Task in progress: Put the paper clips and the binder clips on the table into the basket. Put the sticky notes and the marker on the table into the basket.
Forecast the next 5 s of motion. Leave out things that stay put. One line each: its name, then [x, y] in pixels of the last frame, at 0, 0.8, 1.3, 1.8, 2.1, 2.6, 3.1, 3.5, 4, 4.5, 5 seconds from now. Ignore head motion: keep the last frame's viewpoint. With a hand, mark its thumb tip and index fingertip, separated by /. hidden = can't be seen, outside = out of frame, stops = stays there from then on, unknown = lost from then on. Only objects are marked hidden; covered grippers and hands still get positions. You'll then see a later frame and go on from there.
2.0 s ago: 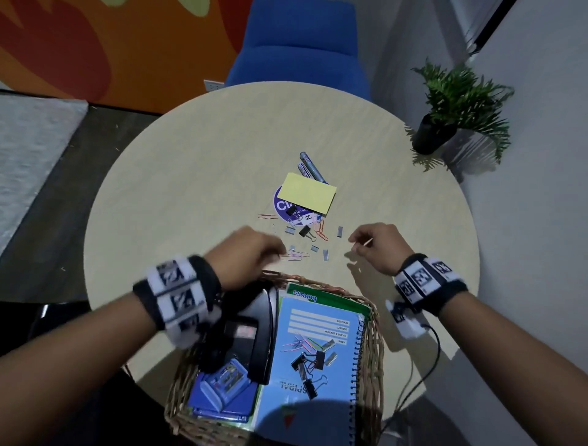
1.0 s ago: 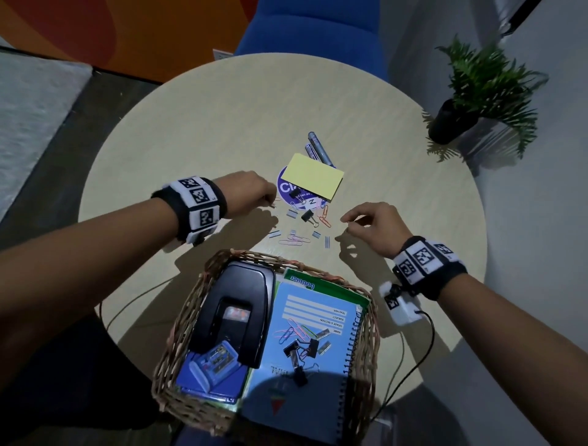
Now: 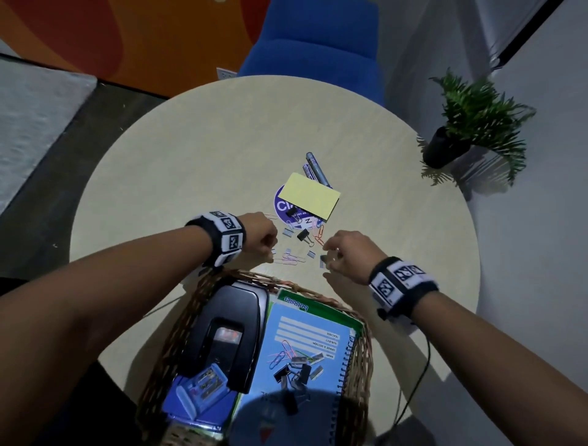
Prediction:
yellow sticky note pad: [310, 196] [310, 196] [310, 196] [310, 196] [310, 196] [310, 196] [310, 196] [310, 196] [314, 194] [307, 331] [303, 341]
grey marker with blue cap: [318, 170] [318, 170] [318, 170] [318, 170] [318, 170] [318, 170] [318, 170] [318, 170] [318, 170] [326, 184] [333, 172]
strip of staples: [323, 261] [327, 248] [309, 331] hidden hidden hidden hidden hidden hidden hidden hidden
bunch of pastel paper clips: [291, 258] [291, 258] [291, 258] [291, 258] [292, 253] [310, 245] [308, 360] [306, 362] hidden hidden hidden
left hand: [273, 257]/[265, 247] [279, 225]/[283, 220] [271, 249]/[274, 251] [283, 245]/[272, 246] [277, 247]/[266, 247] [293, 297]/[284, 295] [261, 236]/[260, 233] [266, 194]/[260, 189] [275, 166]/[277, 161] [312, 171]/[321, 165] [320, 165]/[318, 163]
right hand: [328, 264]/[325, 253] [334, 252]/[326, 252] [328, 326]/[312, 328] [301, 252]/[303, 251] [301, 251]/[306, 254] [314, 260]/[318, 262] [327, 357]/[328, 358] [338, 221]/[343, 216] [335, 206]/[337, 202] [342, 356]/[333, 330] [374, 290]/[385, 282]

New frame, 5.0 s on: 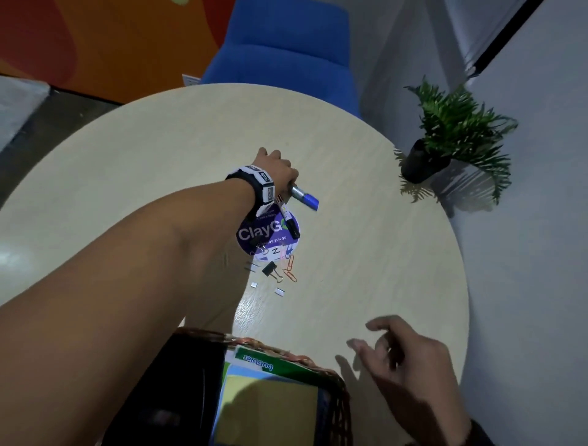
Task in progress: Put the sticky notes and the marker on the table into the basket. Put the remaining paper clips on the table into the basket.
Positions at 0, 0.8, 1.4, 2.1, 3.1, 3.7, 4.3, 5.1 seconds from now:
grey marker with blue cap: [301, 195] [169, 431] outside outside stops
white marker with black cap: [287, 217] [292, 210] [297, 295] outside stops
black binder clip: [270, 269] [270, 269] [270, 269] [270, 269] [263, 271] outside stops
black binder clip: [256, 241] [256, 241] [256, 241] [256, 241] [256, 241] [256, 241] [243, 230] outside
pink paper clip: [223, 253] [223, 253] [223, 253] [224, 247] [221, 310] [219, 438] stops
left hand: [288, 186]/[286, 183] outside outside [226, 251]/[224, 245] [217, 329]/[212, 331] [228, 230]/[245, 224] [241, 236]/[245, 228] outside/[265, 400]
right hand: [350, 351]/[364, 340] [292, 234]/[301, 232] outside [294, 281]/[292, 275] [277, 265]/[270, 265] [294, 410]/[270, 416] [278, 260]/[291, 254] [313, 332]/[309, 330]

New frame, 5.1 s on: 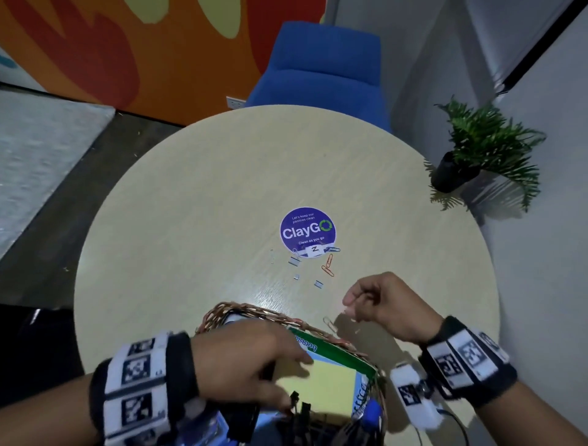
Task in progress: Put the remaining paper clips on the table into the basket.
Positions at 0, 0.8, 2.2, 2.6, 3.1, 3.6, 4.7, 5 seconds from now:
orange paper clip: [328, 271] [328, 271] [328, 271] [328, 271] [328, 271] [328, 271] [339, 294] [323, 391]
strip of staples: [319, 284] [319, 284] [320, 284] [319, 282] [341, 303] hidden hidden hidden
strip of staples: [294, 261] [294, 261] [294, 261] [294, 261] [294, 261] [293, 265] [302, 399] hidden
left hand: [294, 394]/[315, 359] [265, 255]/[270, 256] [304, 271]/[292, 273] [302, 271]/[291, 274] [311, 393]/[320, 385] [287, 266]/[281, 266] [297, 393]/[304, 387] [288, 255]/[293, 253]
right hand: [352, 313]/[349, 311] [337, 249]/[335, 245] [327, 291]/[321, 280] [322, 286]/[321, 287] [351, 305]/[344, 308] [343, 288]/[338, 286] [345, 302]/[340, 297] [337, 373]/[325, 373]

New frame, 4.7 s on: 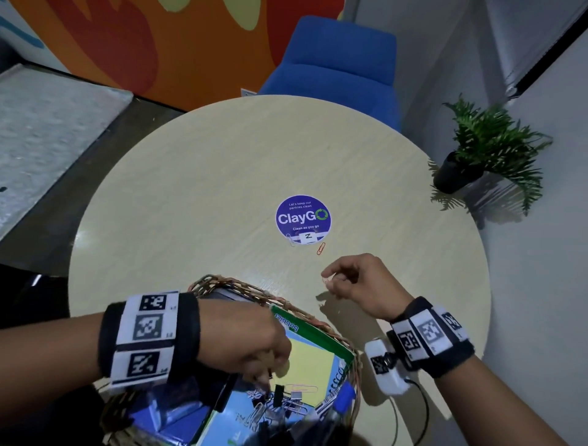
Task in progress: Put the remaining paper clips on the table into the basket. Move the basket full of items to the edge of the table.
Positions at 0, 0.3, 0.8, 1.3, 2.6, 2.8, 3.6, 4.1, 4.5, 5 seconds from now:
wicker basket: [237, 372] [237, 372] [237, 372] [237, 372] [237, 372] [244, 394] [253, 373] [261, 364] [374, 298] [431, 252]
orange paper clip: [326, 279] [299, 369] [289, 387] [289, 387] [289, 387] [289, 387] hidden hidden hidden hidden
orange paper clip: [321, 248] [321, 248] [318, 247] [348, 275] [297, 393] [297, 393] hidden hidden hidden hidden
left hand: [269, 364]/[277, 360] [278, 236]/[284, 235] [282, 240]/[284, 242] [297, 237]/[299, 233] [132, 285]/[132, 292] [238, 274]/[244, 274] [167, 375]/[176, 355] [191, 366]/[215, 320] [311, 289]/[328, 259] [387, 245]/[391, 226]
right hand: [330, 285]/[325, 280] [311, 349]/[299, 348] [323, 255]/[316, 251] [354, 276]/[351, 280] unknown

